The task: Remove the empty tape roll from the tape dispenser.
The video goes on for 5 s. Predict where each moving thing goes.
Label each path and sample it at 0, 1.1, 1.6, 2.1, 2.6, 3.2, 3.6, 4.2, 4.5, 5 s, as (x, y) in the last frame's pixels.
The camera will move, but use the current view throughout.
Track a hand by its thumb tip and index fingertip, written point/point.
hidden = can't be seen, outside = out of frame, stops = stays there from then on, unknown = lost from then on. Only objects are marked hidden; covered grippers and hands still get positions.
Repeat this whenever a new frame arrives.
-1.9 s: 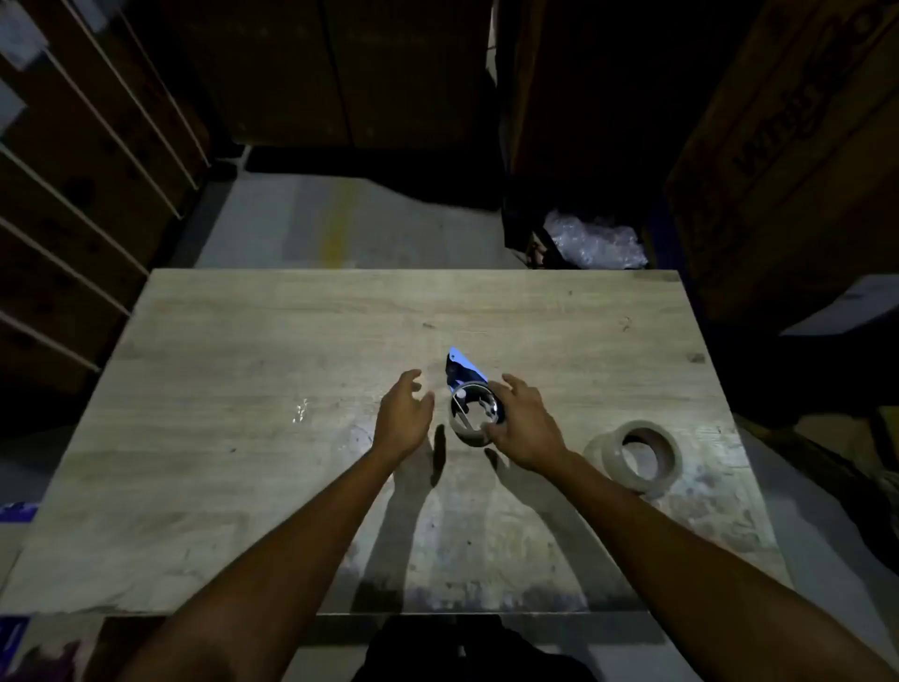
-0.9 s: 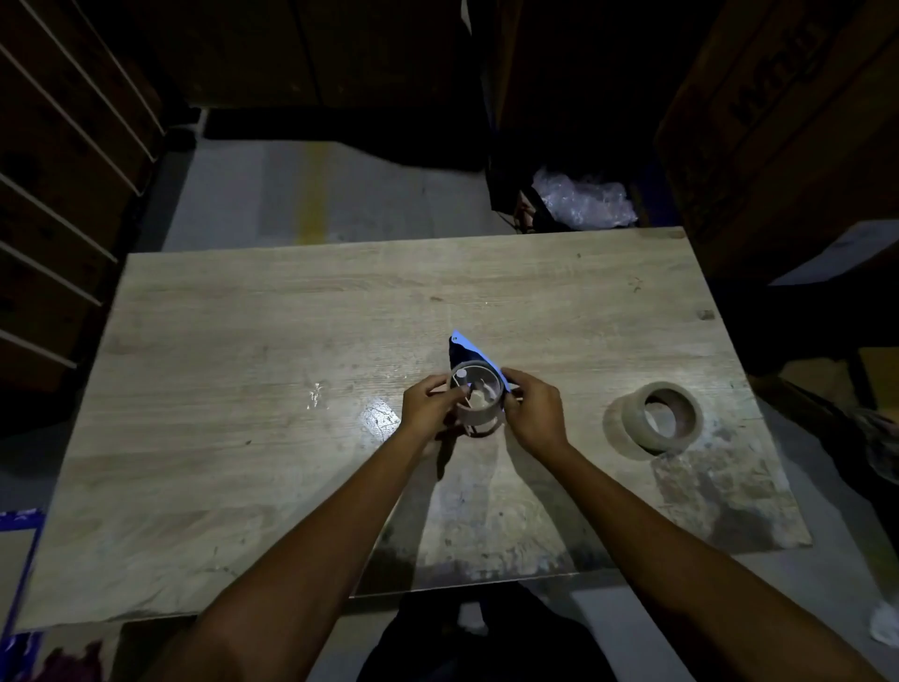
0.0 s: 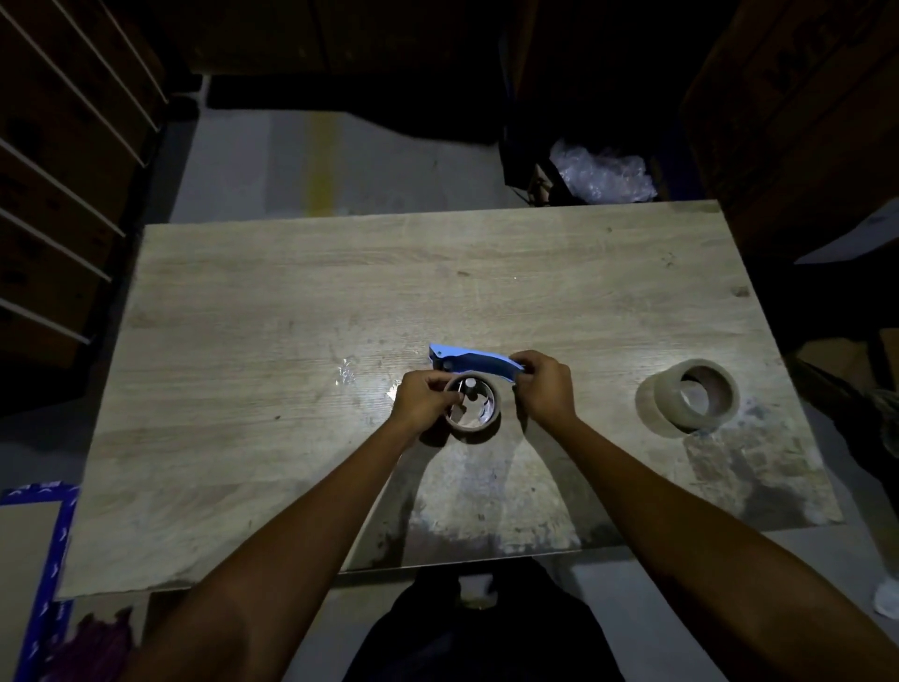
blue tape dispenser: (472, 366) (470, 338) (469, 359) (462, 327) (493, 278) (468, 270) (464, 273) (461, 282) (478, 277) (513, 272)
empty cardboard tape core: (471, 404) (474, 375) (506, 349) (503, 331) (481, 331) (508, 296) (508, 298) (509, 296) (521, 297) (559, 299)
left hand: (458, 402)/(463, 384) (437, 354)/(457, 359) (462, 350)/(463, 325) (454, 323)/(453, 292) (457, 276)/(485, 287) (459, 259)/(462, 253) (477, 278)/(475, 255) (476, 280)/(472, 262) (493, 275)/(489, 258) (530, 272)/(517, 249)
right hand: (524, 380)/(511, 362) (460, 376)/(469, 350) (519, 327)/(488, 334) (515, 312)/(495, 312) (455, 366)/(494, 283) (504, 339)/(524, 246) (502, 345)/(510, 245) (498, 335)/(503, 259) (513, 336)/(522, 257) (547, 334)/(569, 260)

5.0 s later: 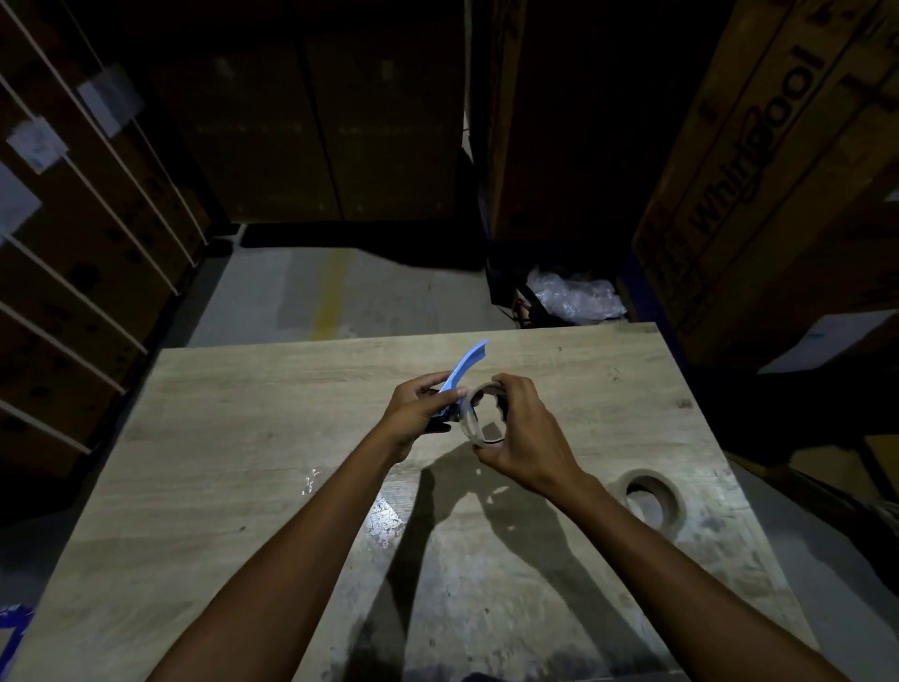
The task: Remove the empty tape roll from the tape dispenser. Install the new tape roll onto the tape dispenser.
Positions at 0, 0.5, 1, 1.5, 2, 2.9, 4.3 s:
blue tape dispenser: (451, 391) (461, 400) (474, 417) (490, 425) (494, 443) (408, 463) (383, 479)
empty cardboard tape core: (486, 415) (538, 400) (591, 420) (597, 432) stops
full roll of clear tape: (648, 502) (648, 502) (648, 502) (648, 502) (648, 501) (526, 487) (456, 518)
left hand: (464, 392)/(456, 372) (461, 397)/(460, 403) (466, 415)/(468, 422) (485, 425)/(485, 427) (478, 437)/(480, 453) (396, 456)/(399, 455) (375, 514)/(378, 503)
right hand: (475, 447)/(491, 383) (523, 421)/(553, 363) (578, 442)/(596, 390) (587, 458)/(612, 403) (613, 479)/(643, 433) (500, 509)/(532, 440) (456, 513)/(491, 482)

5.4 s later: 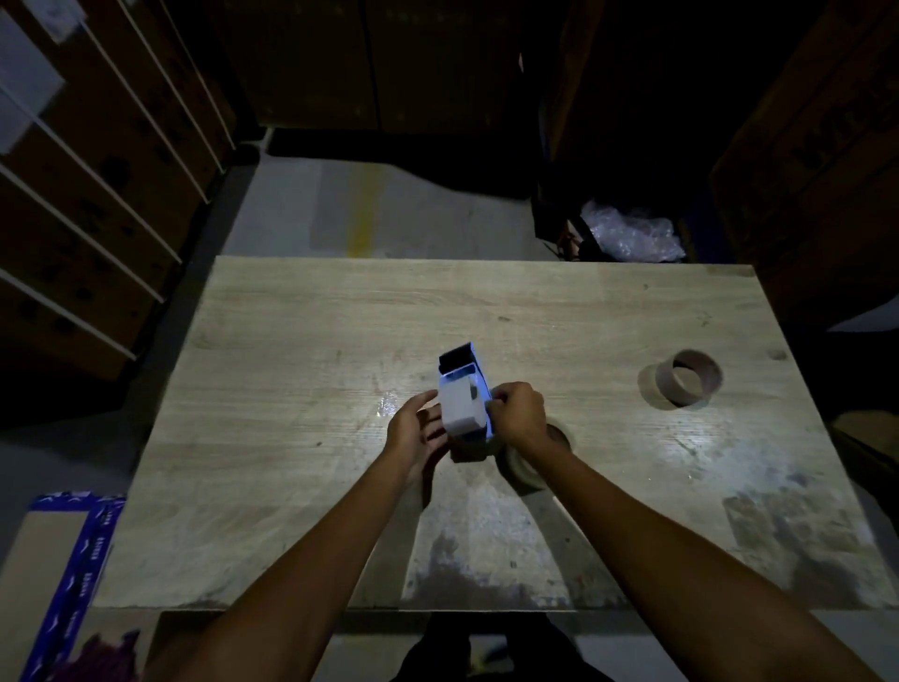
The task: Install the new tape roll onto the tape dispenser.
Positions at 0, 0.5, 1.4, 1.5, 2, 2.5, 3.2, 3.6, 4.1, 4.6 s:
blue tape dispenser: (464, 394) (469, 391) (467, 405) (465, 402) (464, 371) (474, 363) (512, 368) (506, 389) (518, 389) (518, 385)
full roll of clear tape: (538, 454) (538, 454) (548, 421) (554, 408) (503, 406) (506, 399) (519, 411) (524, 420) (517, 427) (518, 431)
left hand: (431, 400)/(442, 397) (459, 366)/(472, 382) (448, 400)/(453, 394) (447, 398)/(452, 390) (460, 384)/(469, 382) (487, 380)/(501, 385) (490, 389)/(505, 390) (507, 416)/(520, 402) (503, 404)/(499, 403) (510, 403)/(518, 415)
right hand: (494, 406)/(488, 413) (488, 410)/(488, 408) (517, 427)/(571, 384) (522, 411)/(580, 369) (475, 428)/(532, 358) (477, 422)/(532, 360) (520, 374)/(527, 406) (531, 381)/(520, 413) (514, 412)/(522, 423) (514, 391)/(511, 409)

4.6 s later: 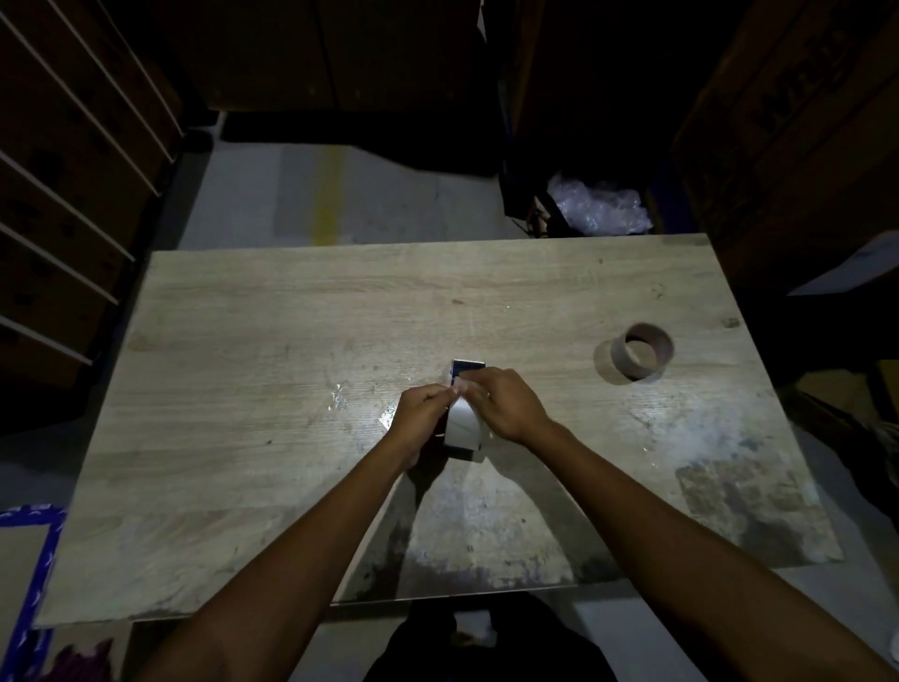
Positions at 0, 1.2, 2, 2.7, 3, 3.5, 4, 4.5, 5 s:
blue tape dispenser: (465, 370) (474, 368) (470, 368) (456, 359) stops
full roll of clear tape: (465, 418) (459, 407) (463, 410) (458, 397) stops
left hand: (459, 389)/(467, 400) (459, 388)/(468, 394) (459, 384)/(467, 392) (449, 376)/(458, 382) stops
right hand: (459, 377)/(460, 395) (450, 400)/(471, 380) (451, 433)/(466, 371) (454, 394)/(476, 379) (457, 381)/(475, 388) (456, 408)/(474, 394) (460, 392)/(472, 390) (455, 407)/(454, 375) (470, 396)/(465, 387)

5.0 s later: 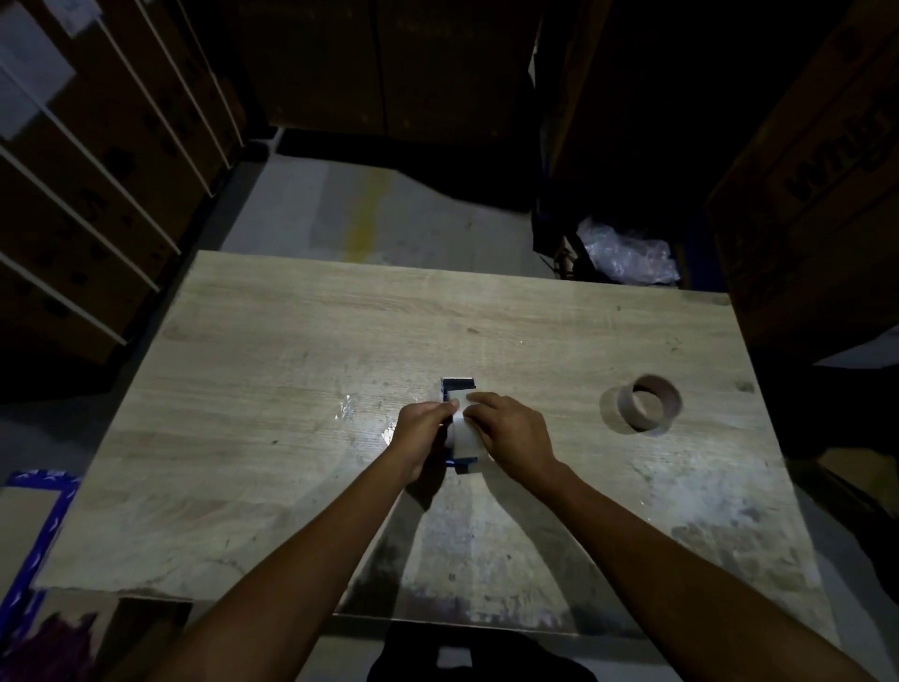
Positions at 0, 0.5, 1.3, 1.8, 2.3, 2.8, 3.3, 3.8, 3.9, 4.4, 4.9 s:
blue tape dispenser: (457, 387) (458, 389) (460, 393) (460, 389) (458, 389) (455, 387) (461, 388) (464, 387) (469, 391) (467, 394) (474, 382)
left hand: (458, 403)/(460, 415) (457, 407)/(462, 417) (447, 414)/(453, 416) (479, 457)/(462, 418) (463, 448)/(455, 410) (465, 410)/(446, 392) (440, 401)/(444, 397) (456, 391)/(461, 406) (458, 393)/(462, 407) (465, 386)/(474, 400) (462, 362)/(481, 376)
right hand: (472, 424)/(468, 415) (478, 434)/(470, 424) (473, 435)/(468, 421) (470, 416)/(470, 414) (466, 419)/(465, 416) (469, 388)/(469, 393) (466, 402)/(467, 407) (470, 397)/(469, 403) (474, 399)/(472, 405) (480, 395)/(478, 402) (481, 392)/(482, 401)

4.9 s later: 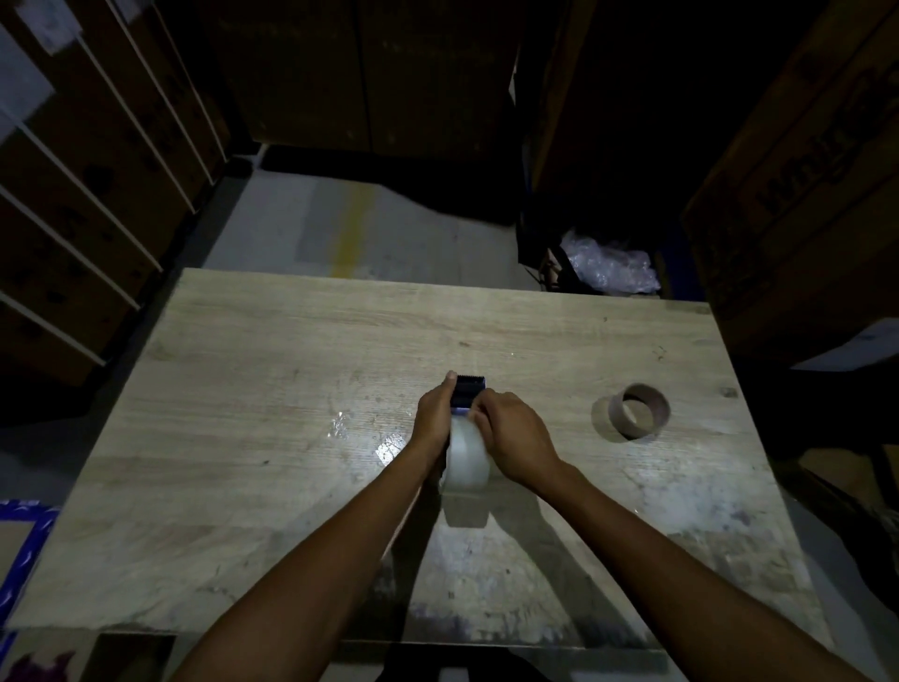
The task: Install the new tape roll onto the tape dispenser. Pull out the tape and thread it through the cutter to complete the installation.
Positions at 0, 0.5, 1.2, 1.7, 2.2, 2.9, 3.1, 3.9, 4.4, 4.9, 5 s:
blue tape dispenser: (468, 395) (462, 388) (460, 364) (464, 368) (472, 363) (473, 346) (471, 342) (486, 361) (501, 360) (495, 360) (493, 355)
full roll of clear tape: (466, 454) (483, 451) (468, 431) (454, 432) (458, 430) (464, 413) (460, 406) (471, 427) (489, 426) (507, 421) (515, 414)
left hand: (455, 376)/(475, 389) (487, 413)/(474, 373) (479, 368)/(480, 359) (441, 334)/(485, 369) (447, 323)/(489, 351) (440, 304)/(492, 331) (449, 296)/(493, 326) (459, 299)/(517, 355) (500, 315)/(513, 350) (485, 334)/(506, 348) (479, 331)/(500, 342)
right hand: (476, 406)/(476, 414) (479, 379)/(484, 387) (473, 352)/(481, 351) (470, 341)/(478, 340) (484, 300)/(489, 312) (484, 285)/(486, 302) (481, 283)/(483, 299) (499, 329)/(492, 337) (510, 333)/(507, 338) (526, 339)/(517, 367) (521, 367)/(504, 404)

